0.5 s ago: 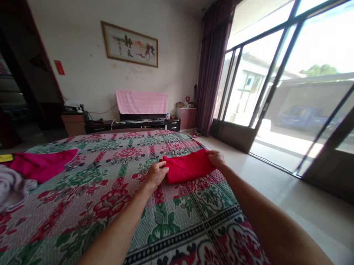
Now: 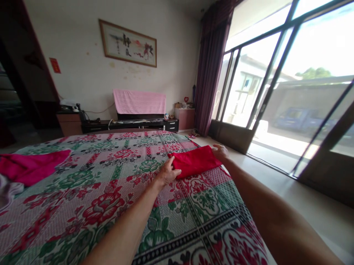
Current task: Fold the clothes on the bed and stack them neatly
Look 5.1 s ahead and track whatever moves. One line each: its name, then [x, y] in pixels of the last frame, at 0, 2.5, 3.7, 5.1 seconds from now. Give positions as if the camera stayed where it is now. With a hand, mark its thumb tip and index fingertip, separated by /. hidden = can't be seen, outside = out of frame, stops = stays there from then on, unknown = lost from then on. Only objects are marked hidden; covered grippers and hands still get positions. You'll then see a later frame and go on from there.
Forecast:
folded red garment: [195, 161] [180, 168] stops
magenta shirt with yellow trim: [32, 166] [55, 178] [77, 183] [108, 176]
left hand: [179, 170]/[174, 157] [73, 178]/[77, 180] [63, 191]/[70, 190] [57, 198]/[67, 195]

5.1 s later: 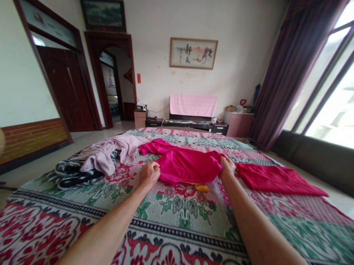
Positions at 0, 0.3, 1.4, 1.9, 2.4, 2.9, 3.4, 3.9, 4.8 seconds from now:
magenta shirt with yellow trim: [185, 163] [185, 165] [178, 159] [178, 159] [178, 159] [179, 160] [179, 161] [178, 160] [174, 159]
left hand: [155, 168]/[159, 168] [153, 167]/[157, 165] [166, 168]/[168, 167] [162, 161]/[163, 161] [161, 162]/[163, 161] [163, 164]/[165, 165] [159, 168]/[163, 166] [163, 171]/[167, 169] [156, 154]/[157, 151]
right hand: [220, 155]/[220, 155] [215, 157]/[215, 156] [199, 158]/[197, 161] [187, 164]/[188, 165] [185, 170]/[186, 171] [198, 158]/[197, 155] [199, 166]/[196, 159] [193, 163]/[186, 162] [188, 158]/[184, 157]

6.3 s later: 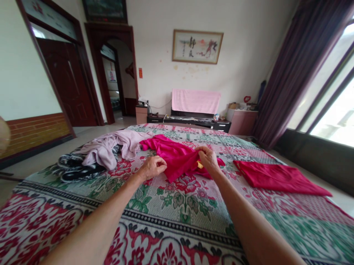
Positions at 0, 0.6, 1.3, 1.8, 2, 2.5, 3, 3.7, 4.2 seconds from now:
magenta shirt with yellow trim: [178, 157] [178, 155] [178, 154] [177, 156] [177, 156] [177, 156] [179, 154] [183, 155] [195, 154]
left hand: [165, 167]/[166, 168] [163, 152]/[164, 153] [169, 152]/[170, 152] [158, 163]/[162, 154] [163, 163]/[166, 159] [168, 162]/[167, 165] [172, 165]/[172, 166] [165, 165]/[167, 165] [162, 163]/[165, 162]
right hand: [201, 153]/[195, 150] [201, 152]/[196, 148] [173, 164]/[170, 149] [186, 155]/[179, 152] [186, 154]/[180, 151] [181, 158]/[177, 146] [181, 161]/[175, 161] [205, 144]/[203, 142] [236, 136]/[234, 133]

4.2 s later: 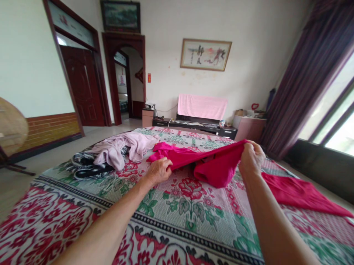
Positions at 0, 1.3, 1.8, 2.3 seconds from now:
left hand: [168, 167]/[171, 166] [145, 156]/[148, 153] [144, 155]/[146, 153] [146, 153]/[146, 151]

